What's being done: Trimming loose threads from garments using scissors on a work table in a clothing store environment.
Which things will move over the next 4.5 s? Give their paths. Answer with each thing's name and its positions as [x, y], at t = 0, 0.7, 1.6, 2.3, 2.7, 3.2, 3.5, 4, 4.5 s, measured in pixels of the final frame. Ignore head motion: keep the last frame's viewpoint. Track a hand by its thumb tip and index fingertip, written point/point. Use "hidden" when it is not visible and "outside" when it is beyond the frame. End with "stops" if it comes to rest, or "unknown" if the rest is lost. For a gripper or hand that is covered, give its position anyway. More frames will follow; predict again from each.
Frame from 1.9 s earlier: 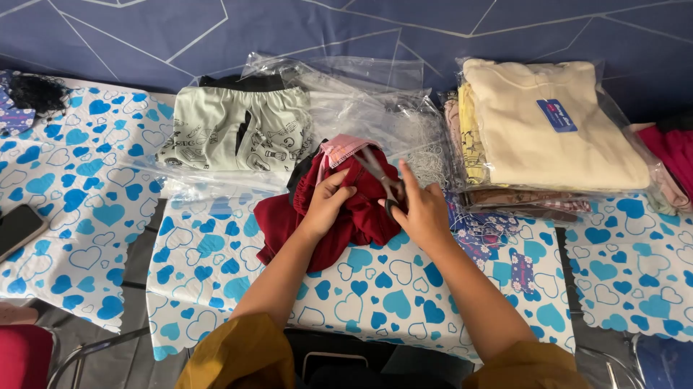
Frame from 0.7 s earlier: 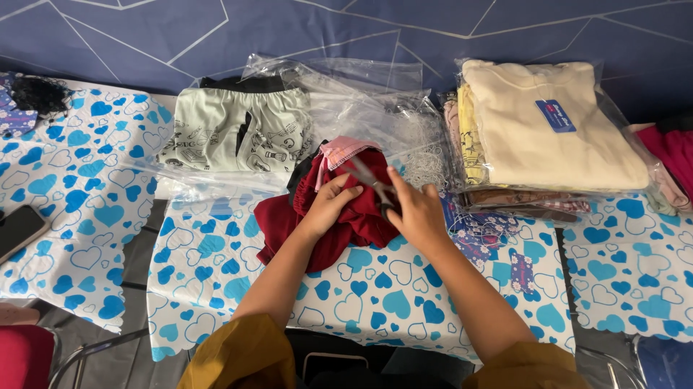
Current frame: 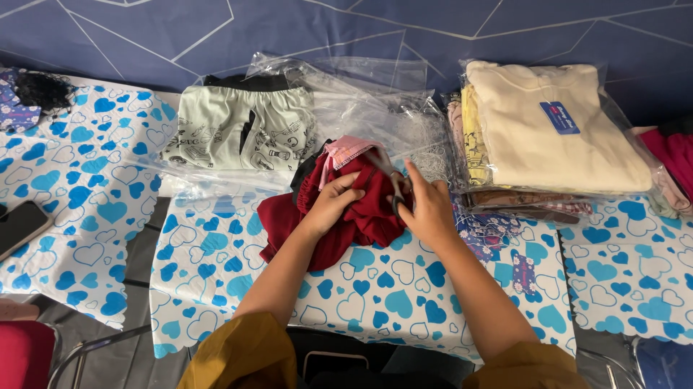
black-handled metal scissors: [391, 175] [386, 181] [405, 173] [403, 176] [382, 185] [395, 177] [400, 175] [383, 182] [396, 177]
left hand: [367, 193]/[376, 176] [357, 202]/[372, 171] [372, 190]/[379, 185] [370, 198]/[376, 172] [371, 197]/[370, 163] stops
right hand: [396, 200]/[406, 160] [398, 201]/[398, 165] [409, 192]/[420, 156] [396, 194]/[417, 154] [394, 206]/[394, 165] [398, 196]/[408, 161] [400, 192]/[410, 159] [397, 201]/[396, 167] [391, 195]/[412, 157]

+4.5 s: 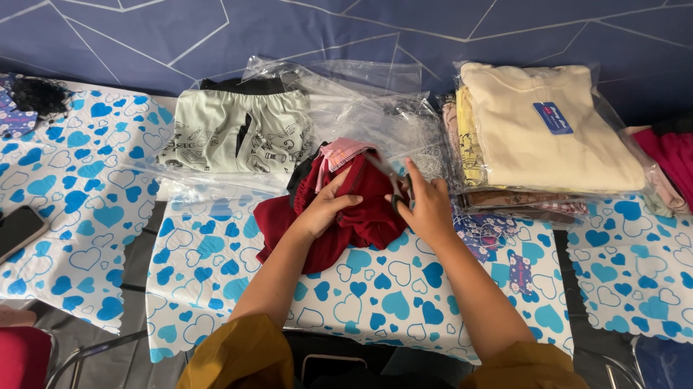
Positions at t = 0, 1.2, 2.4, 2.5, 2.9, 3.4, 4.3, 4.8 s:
black-handled metal scissors: [392, 178] [387, 181] [385, 183] [383, 184] [386, 181] [384, 181] [390, 180] [418, 169]
right hand: [388, 197]/[408, 159] [394, 200]/[401, 160] [398, 205]/[403, 163] [398, 203]/[396, 165] [396, 200]/[399, 163] [397, 202]/[391, 167] [391, 198]/[406, 161] [399, 189]/[412, 165]

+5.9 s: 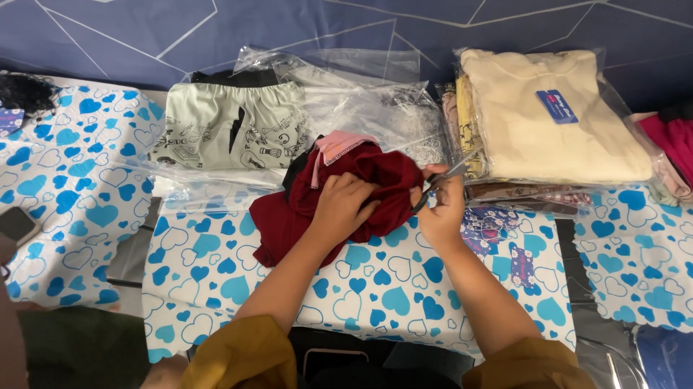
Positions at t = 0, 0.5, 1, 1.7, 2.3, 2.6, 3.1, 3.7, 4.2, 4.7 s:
black-handled metal scissors: [444, 177] [464, 161] [465, 163] [438, 170] [403, 174] [391, 171] [385, 173] [386, 170] [373, 177] [389, 170]
left hand: [376, 199]/[376, 190] [351, 190]/[347, 192] [341, 173]/[335, 163] [361, 184]/[371, 177] [351, 173]/[359, 176] [345, 170]/[355, 172] [343, 164]/[356, 167] [341, 163]/[355, 169] [343, 162]/[356, 165] [336, 156]/[350, 155]
right hand: [411, 186]/[429, 167] [429, 173]/[447, 160] [432, 172]/[452, 158] [411, 182]/[424, 168] [395, 187]/[410, 159] [395, 194]/[404, 155] [383, 196]/[398, 157] [383, 193]/[402, 155] [391, 197]/[391, 160] [386, 190]/[408, 152]

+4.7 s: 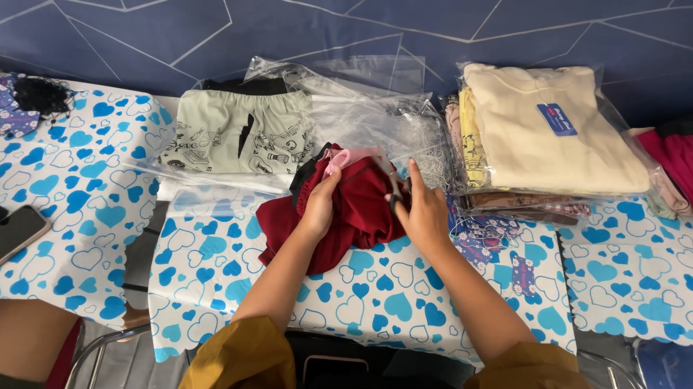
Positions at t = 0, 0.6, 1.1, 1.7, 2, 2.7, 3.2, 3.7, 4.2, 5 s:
black-handled metal scissors: [392, 177] [397, 176] [376, 185] [394, 175] [391, 176] [384, 180] [394, 176] [393, 179] [438, 171] [390, 179]
left hand: [341, 163]/[355, 162] [338, 161]/[348, 160] [342, 159]/[359, 160] [337, 160]/[349, 158] [338, 161]/[353, 160] [337, 161]/[354, 161] [339, 165]/[353, 166] [374, 197]/[373, 177] [366, 183]/[373, 184] [341, 179]/[352, 186]
right hand: [389, 197]/[411, 160] [392, 195]/[412, 160] [390, 208]/[394, 168] [395, 195]/[414, 161] [390, 198]/[412, 160] [386, 203]/[404, 163] [397, 197]/[413, 161] [384, 199]/[408, 159] [423, 173]/[446, 150] [383, 201]/[413, 160]

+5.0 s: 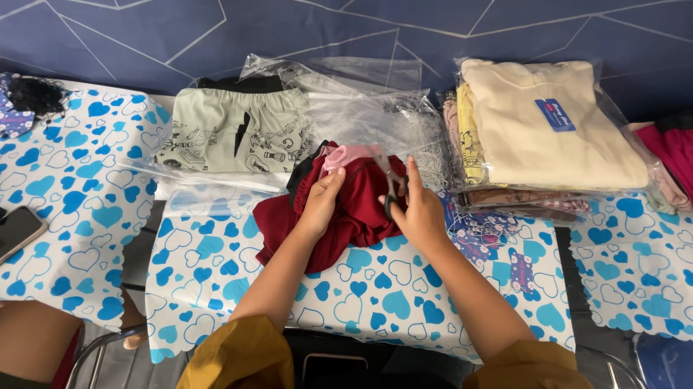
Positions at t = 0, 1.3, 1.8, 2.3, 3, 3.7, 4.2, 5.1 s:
black-handled metal scissors: [389, 177] [376, 181] [366, 191] [368, 191] [367, 191] [368, 190] [401, 172] [427, 188]
left hand: [340, 177]/[351, 184] [344, 170]/[361, 176] [346, 169]/[360, 170] [345, 170]/[358, 172] [345, 170]/[360, 170] [344, 170]/[359, 171] [355, 187]/[363, 192] [376, 199]/[361, 191]
right hand: [382, 200]/[412, 158] [381, 206]/[401, 163] [381, 214]/[386, 170] [381, 213]/[383, 171] [381, 213]/[381, 171] [382, 211]/[384, 170] [387, 195]/[411, 162] [418, 186]/[429, 173]

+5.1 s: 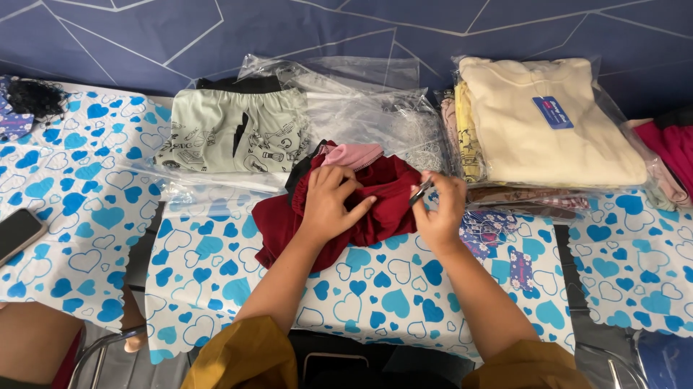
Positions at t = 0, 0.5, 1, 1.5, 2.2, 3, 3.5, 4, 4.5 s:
black-handled metal scissors: [424, 187] [429, 177] [379, 179] [380, 183] [388, 176] [390, 170] [398, 172] [448, 159] [464, 160]
left hand: [373, 198]/[359, 191] [379, 203]/[367, 188] [348, 180]/[341, 179] [348, 168]/[339, 175] [346, 174]/[338, 184] [344, 175]/[338, 183] [372, 199]/[358, 196] [370, 194]/[366, 186] [376, 204]/[373, 183]
right hand: [415, 185]/[426, 172] [418, 174]/[432, 160] [389, 203]/[389, 166] [389, 203]/[392, 170] [385, 196]/[403, 161] [393, 198]/[402, 161] [382, 199]/[403, 166] [419, 179]/[435, 158] [435, 174]/[455, 155]

